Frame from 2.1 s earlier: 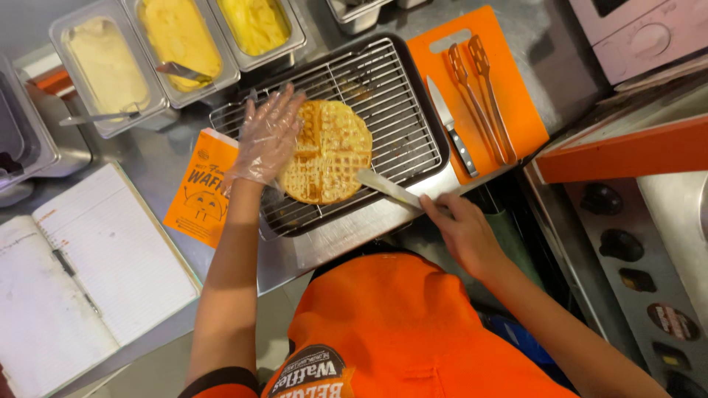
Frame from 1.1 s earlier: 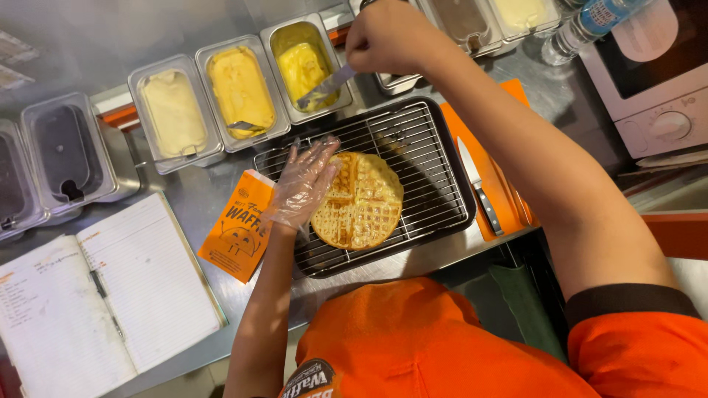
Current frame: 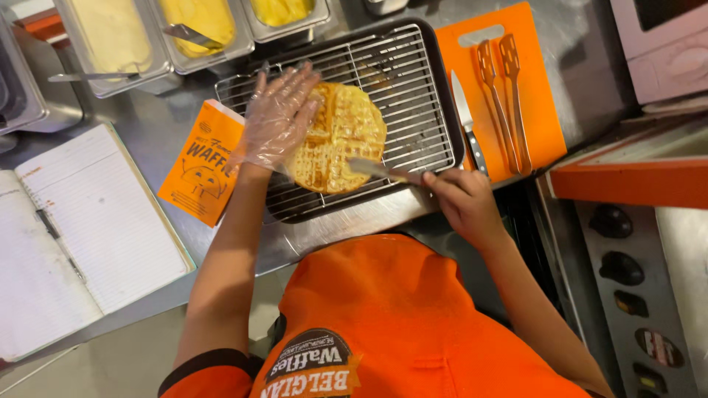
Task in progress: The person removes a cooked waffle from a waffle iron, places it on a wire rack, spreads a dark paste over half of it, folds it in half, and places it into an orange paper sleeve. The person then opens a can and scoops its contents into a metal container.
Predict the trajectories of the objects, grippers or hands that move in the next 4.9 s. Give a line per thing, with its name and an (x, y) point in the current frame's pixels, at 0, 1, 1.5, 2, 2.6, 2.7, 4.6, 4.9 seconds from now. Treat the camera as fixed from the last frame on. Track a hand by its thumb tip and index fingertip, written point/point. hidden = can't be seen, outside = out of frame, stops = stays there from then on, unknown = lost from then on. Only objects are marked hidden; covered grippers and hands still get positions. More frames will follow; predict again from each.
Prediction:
round waffle: (335, 138) (335, 138) (335, 138) (337, 135) (385, 100) (381, 106) (371, 77) (367, 83)
metal spatula with yellow spread: (393, 174) (403, 175) (315, 20) (307, 13) stops
left hand: (315, 102)/(317, 73) (313, 99)/(319, 71) (307, 97)/(310, 56) (317, 141)/(277, 123) (360, 66)/(377, 52) (370, 74)/(378, 63) (392, 154)/(409, 141) (382, 156)/(398, 135)
right hand: (438, 192)/(425, 174) (438, 210)/(434, 193) (364, 57)/(352, 34) (457, 41)/(457, 7) (543, 169)/(543, 150) (538, 155)/(536, 135) unknown

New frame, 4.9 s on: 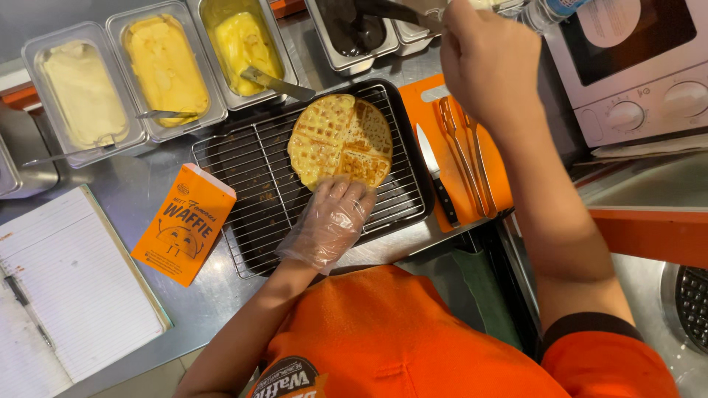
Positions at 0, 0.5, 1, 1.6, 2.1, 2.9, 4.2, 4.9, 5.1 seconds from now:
metal spatula with dark paste: (407, 13) (398, 21) (396, 41) (382, 52) (386, 163) (383, 157) (382, 175) (398, 159) (387, 189)
left hand: (356, 209)/(371, 189) (363, 212)/(376, 192) (361, 217)/(370, 192) (361, 212)/(370, 187) (344, 213)/(353, 193) (338, 221)/(342, 203) stops
right hand: (454, 32)/(454, 30) (430, 52)/(432, 53) (424, 67)/(412, 86) (404, 64)/(389, 79) (416, 196)/(413, 188) (414, 185)/(410, 173) (415, 193)/(406, 181) (427, 193)/(424, 183) (409, 228)/(407, 215)

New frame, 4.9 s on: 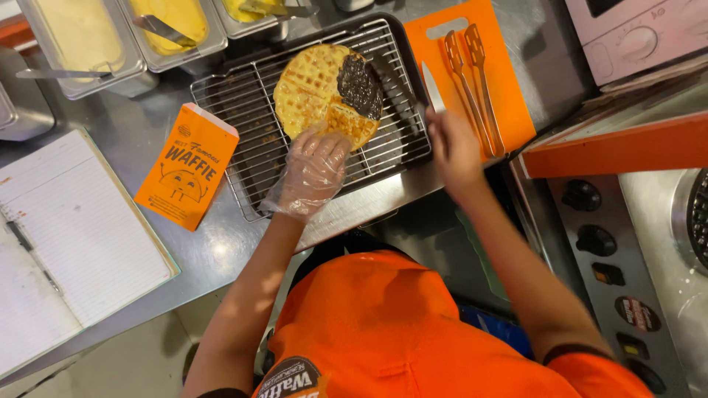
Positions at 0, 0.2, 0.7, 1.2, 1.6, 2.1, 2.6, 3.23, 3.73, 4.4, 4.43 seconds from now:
metal spatula with dark paste: (403, 94) (391, 129) (381, 93) (380, 107) (364, 141) (376, 136) (396, 123) (381, 122) (365, 155) outside outside
left hand: (341, 162)/(349, 139) (340, 162)/(348, 139) (340, 163)/(346, 142) (334, 155)/(329, 146) (330, 161)/(328, 152) (329, 166)/(328, 156) (327, 169)/(327, 156) (324, 174)/(326, 157) (321, 173)/(326, 158) (345, 171)/(348, 157) (348, 171)/(352, 155)
right hand: (433, 129)/(430, 119) (414, 168)/(412, 156) (410, 128)/(401, 110) (411, 140)/(402, 122) (401, 166)/(394, 155) (411, 151)/(422, 158) (439, 146)/(434, 136) (414, 148)/(406, 136) (404, 182)/(389, 161) (468, 18)/(464, 14) outside

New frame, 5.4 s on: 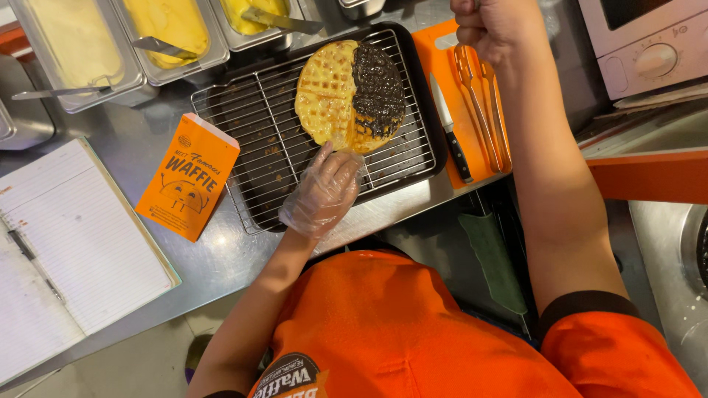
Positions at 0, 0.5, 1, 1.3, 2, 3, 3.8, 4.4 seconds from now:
metal spatula with dark paste: (413, 92) (403, 129) (399, 141) (396, 131) (394, 156) (423, 171) (387, 166) (381, 174)
left hand: (353, 178)/(361, 161) (351, 181)/(357, 163) (351, 182)/(357, 162) (352, 182)/(357, 163) (333, 180)/(343, 169) (331, 177)/(335, 167) stops
right hand: outside (454, 146)/(449, 142) (441, 155)/(432, 145) (434, 147)/(425, 139) (433, 174)/(424, 163) (464, 198)/(452, 178) (427, 198)/(417, 176) (426, 203)/(411, 182)

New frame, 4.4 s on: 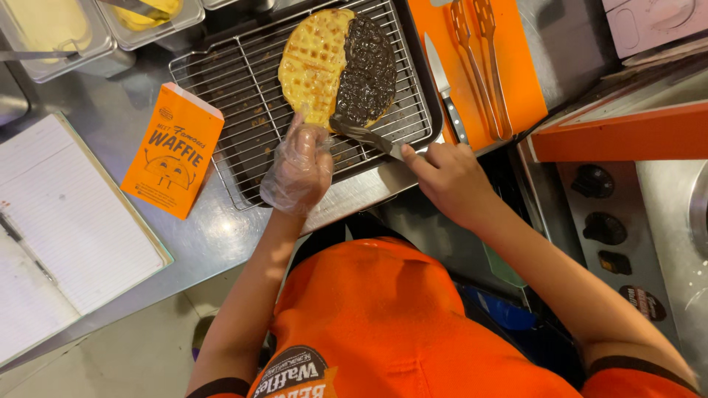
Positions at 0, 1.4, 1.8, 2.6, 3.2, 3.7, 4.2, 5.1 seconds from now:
round waffle: (337, 70) (337, 70) (342, 70) (360, 81) (360, 80) (366, 76) stops
metal spatula with dark paste: (374, 140) (404, 150) (399, 152) (421, 163) (460, 87) hidden hidden hidden
left hand: (318, 146)/(323, 136) (268, 66)/(259, 66) (267, 25)/(297, 59) (361, 81)/(374, 42) (355, 133)/(369, 43) (338, 146)/(314, 91) (236, 229)/(286, 172) (311, 316)/(307, 256)
right hand: (421, 170)/(405, 148) (439, 171)/(428, 178) (431, 174)/(421, 183) (455, 190)/(440, 197) (501, 123)/(490, 136) unknown

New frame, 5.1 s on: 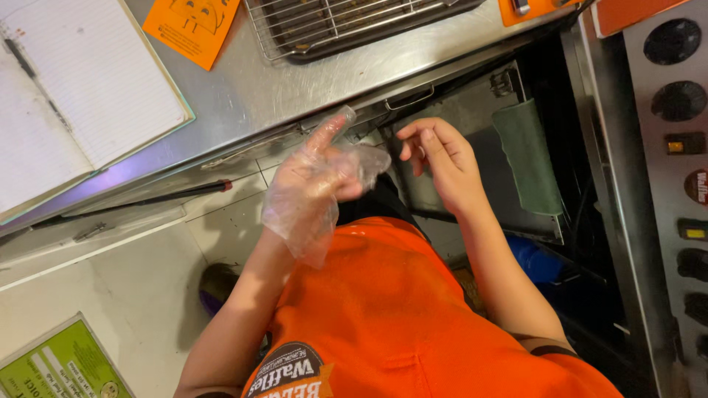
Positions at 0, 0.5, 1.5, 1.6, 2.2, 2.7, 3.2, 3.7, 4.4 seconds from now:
orange paper waffle sleeve: (194, 15) (194, 15) (194, 15) (194, 15) (194, 15) (209, 2) (202, 30) (276, 33) (371, 46)
left hand: (347, 165)/(343, 114) (336, 151)/(340, 126) (403, 157)/(400, 153) (411, 152)/(405, 140) (420, 121)/(418, 112) outside outside outside outside
right hand: (427, 129)/(404, 134) (398, 153)/(387, 145) (405, 157)/(402, 130) (411, 134)/(410, 123) (416, 119)/(415, 94) (508, 4)/outside outside outside (449, 73)/(435, 55)

